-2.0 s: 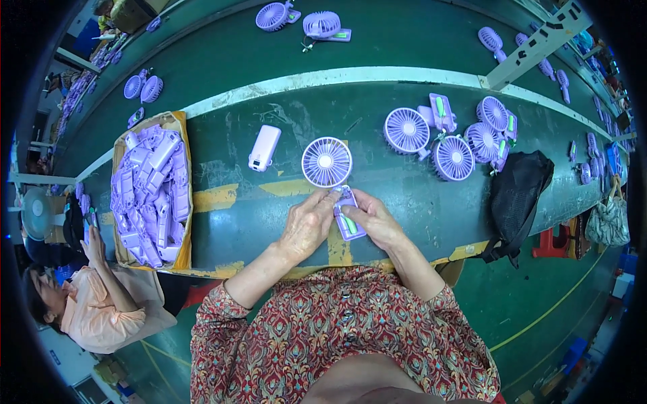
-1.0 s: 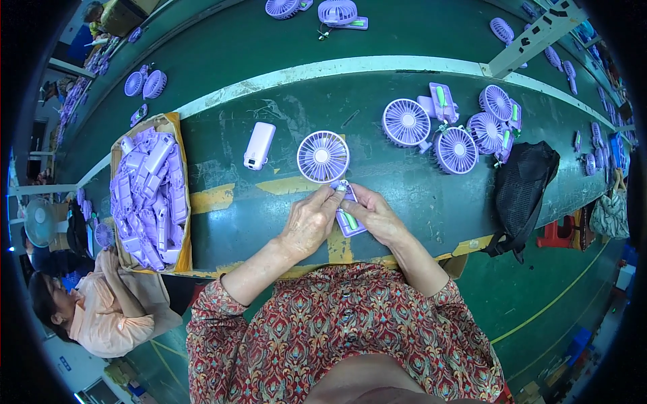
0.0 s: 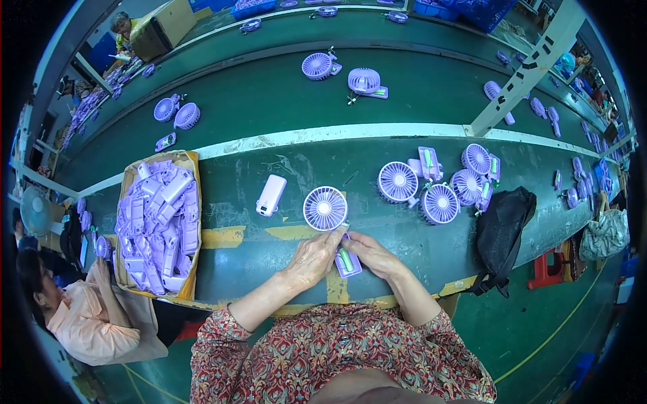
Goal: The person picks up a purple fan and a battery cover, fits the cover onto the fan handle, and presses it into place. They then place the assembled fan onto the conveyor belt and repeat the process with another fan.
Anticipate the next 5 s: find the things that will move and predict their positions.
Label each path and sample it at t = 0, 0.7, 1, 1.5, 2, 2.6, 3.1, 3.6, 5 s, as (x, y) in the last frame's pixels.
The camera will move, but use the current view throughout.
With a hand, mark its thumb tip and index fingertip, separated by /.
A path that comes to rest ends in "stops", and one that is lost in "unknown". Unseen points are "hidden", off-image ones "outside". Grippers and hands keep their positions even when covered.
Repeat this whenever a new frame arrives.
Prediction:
purple fan with open handle: (333, 226) (335, 226) (335, 222) (335, 220) (337, 222) (341, 221) (342, 219) (341, 218) (345, 220)
purple battery cover: (271, 195) (271, 195) (271, 195) (281, 191) (293, 224) (294, 238) (332, 247) (333, 247) (337, 249)
left hand: (330, 248)/(341, 228) (332, 259)/(328, 257) (330, 269)/(331, 264) (278, 208)/(270, 188) (300, 249)/(305, 234) (299, 253)/(280, 240) (332, 263)/(315, 237) (333, 266)/(317, 239) (341, 265)/(340, 259)
right hand: (344, 238)/(334, 239) (340, 238)/(332, 238) (344, 232)/(333, 232) (344, 231)/(333, 231) (343, 233)/(332, 232) (343, 231)/(332, 231) (344, 243)/(332, 230) (341, 254)/(329, 229) (345, 244)/(338, 228)

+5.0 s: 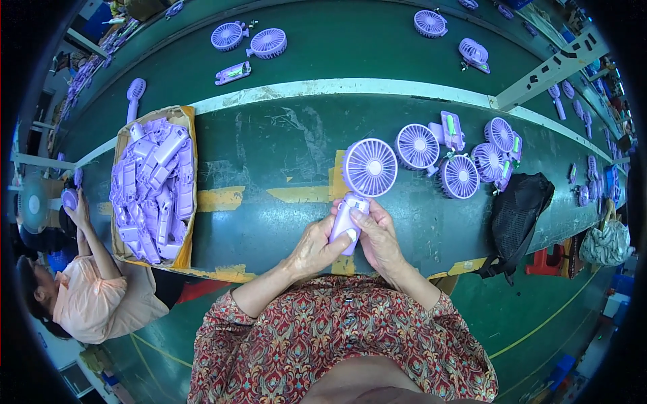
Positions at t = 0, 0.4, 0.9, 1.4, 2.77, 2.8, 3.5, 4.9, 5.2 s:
purple fan with open handle: (361, 192) (365, 122) (393, 37) (490, 75) stops
purple battery cover: (348, 222) (367, 157) (400, 53) (497, 90) stops
round purple fan head: (268, 42) (268, 42) (268, 42) (283, 56) (292, 173) (293, 173) (315, 212) (336, 170) (338, 168)
purple handle with green battery: (233, 73) (233, 73) (253, 69) (280, 94) (358, 212) (357, 213) (366, 219) (353, 224) (353, 223)
left hand: (348, 236)/(347, 228) (333, 187)/(329, 181) (248, 84)/(248, 60) (285, 113)/(276, 93) (298, 172)/(284, 153) (299, 173)/(285, 152) (314, 229)/(310, 169) (338, 220)/(341, 202) (337, 222)/(337, 208)
right hand: (356, 214)/(348, 195) (364, 149)/(369, 133) (393, 61)/(405, 48) (300, 110)/(297, 116) (375, 217)/(377, 184) (370, 220)/(368, 187) (354, 199)/(345, 210) (345, 207)/(340, 206) (346, 203)/(339, 202)

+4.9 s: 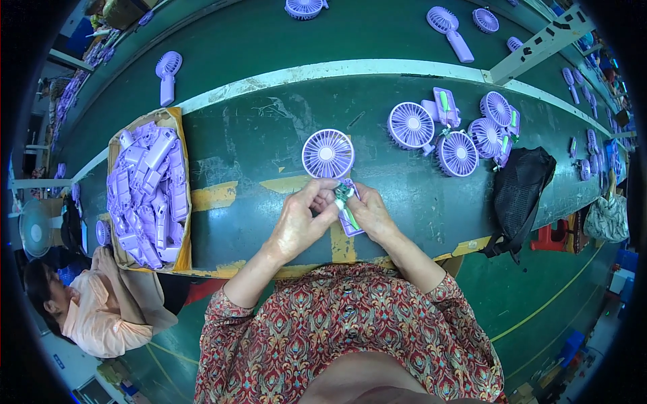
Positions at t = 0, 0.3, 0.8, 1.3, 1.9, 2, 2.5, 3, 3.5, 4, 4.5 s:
left hand: (335, 206)/(336, 188) (334, 208)/(333, 194) (329, 200)/(329, 193) (329, 197)/(327, 193) (327, 199)/(328, 192) (328, 201)/(334, 189) (331, 210)/(342, 191) (327, 199)/(330, 181) (328, 214)/(327, 212) (337, 206)/(339, 199) (202, 171)/(189, 159)
right hand: (342, 192)/(337, 192) (342, 188)/(335, 188) (354, 174)/(337, 185) (352, 179)/(337, 187) (351, 184)/(337, 190) (350, 184)/(336, 190) (342, 202)/(333, 188) (347, 186)/(333, 188) (348, 185)/(333, 188) (341, 194)/(332, 187) (345, 197)/(337, 186)

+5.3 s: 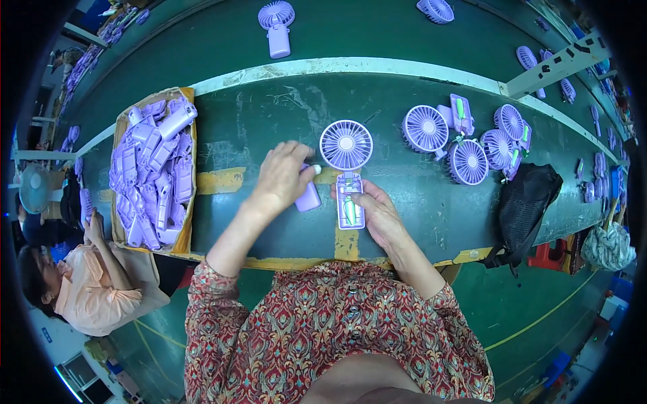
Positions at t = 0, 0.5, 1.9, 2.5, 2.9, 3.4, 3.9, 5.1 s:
round purple fan head: (346, 145) (350, 141) (345, 145) (384, 135) (388, 98) (280, 9) (291, 7) (305, 2)
purple handle with green battery: (350, 203) (350, 199) (343, 200) (356, 196) (354, 160) (269, 39) (281, 38) (301, 32)
purple battery cover: (306, 192) (295, 186) (342, 196) (355, 193) (354, 157) (269, 37) (280, 37) (300, 30)
round purple fan head: (437, 10) (437, 10) (437, 10) (437, 10) (437, 10) (437, 10) outside (314, 129)
purple handle with green battery: hidden hidden hidden (479, 18) (479, 18) (479, 18) (491, 26) (330, 194)
left hand: (311, 172)/(306, 152) (296, 206)/(277, 181) (343, 224)/(324, 190) (355, 212)/(349, 200) (347, 173)/(349, 168) (271, 55)/(256, 37) (279, 56)/(259, 42) (260, 125)/(309, 115)
right hand: (355, 195)/(345, 181) (350, 195)/(343, 177) (336, 195)/(337, 175) (358, 189)/(352, 168) (364, 160)/(354, 149) (477, 44)/(501, 41) (495, 42)/(508, 39) (341, 178)/(333, 159)

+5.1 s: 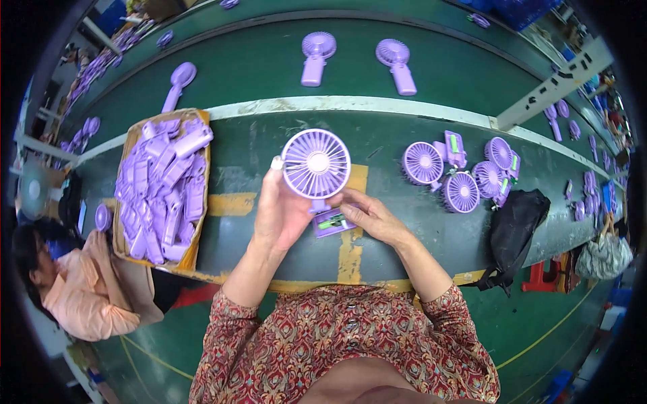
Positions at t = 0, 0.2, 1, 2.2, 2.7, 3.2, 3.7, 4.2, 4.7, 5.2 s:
round purple fan head: (315, 164) (318, 165) (335, 183) (344, 173) (344, 173) (345, 173) (348, 175) (347, 174) (346, 176) (341, 171)
purple handle with green battery: (334, 222) (316, 243) (362, 233) (356, 230) (355, 228) (357, 227) (360, 226) (359, 228) stops
left hand: (273, 158)/(315, 151) (278, 155)/(319, 148) (301, 175)/(338, 171) (329, 192)/(304, 165) (347, 223)/(348, 208) (339, 221)/(338, 210) (336, 215)/(335, 211) (337, 214)/(336, 212) (339, 219)/(344, 208) (339, 224)/(349, 210)
right hand: (342, 209)/(333, 192) (335, 214)/(317, 212) (366, 205)/(348, 212) (350, 210)/(342, 215) (346, 212)/(339, 211) (349, 206)/(339, 211) (364, 199)/(344, 207) (361, 203)/(345, 207) (357, 207)/(343, 210) (348, 220)/(341, 207)

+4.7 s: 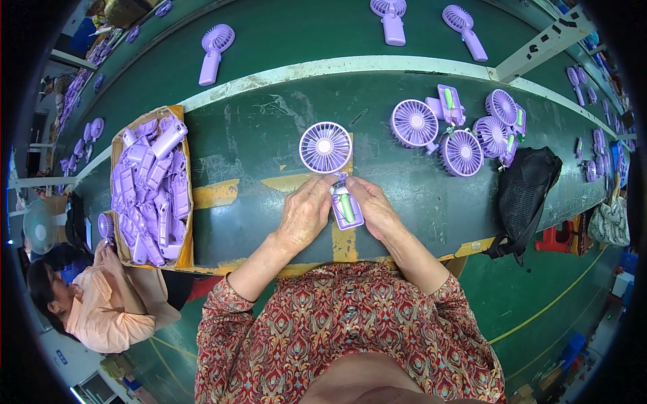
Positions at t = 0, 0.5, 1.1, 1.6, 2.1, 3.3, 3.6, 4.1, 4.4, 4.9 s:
round purple fan head: (326, 147) (322, 144) (336, 145) (332, 141) (330, 144) (325, 150) (328, 149) (361, 141) (378, 143) (364, 121)
purple handle with green battery: (347, 205) (344, 202) (352, 200) (343, 199) (336, 202) (331, 207) (332, 204) (343, 202) (350, 208) (330, 180)
purple battery cover: (169, 139) (169, 139) (169, 139) (171, 136) (312, 193) (326, 203) (330, 200) (339, 201) (343, 208) (324, 178)
left hand: (329, 193)/(332, 181) (330, 198)/(339, 182) (265, 160)/(261, 140) (170, 147)/(160, 128) (320, 211)/(303, 182) (334, 220)/(314, 190) (336, 222)/(314, 189) (341, 210)/(332, 204) (352, 228)/(339, 208) (324, 186)/(327, 184)
right hand: (349, 178)/(335, 182) (340, 193)/(331, 179) (355, 183)/(341, 181) (348, 182)/(334, 178) (343, 185)/(331, 179) (337, 201)/(332, 177) (328, 198)/(327, 180) (352, 189)/(341, 172) (358, 200)/(352, 172) (355, 173)/(355, 155)

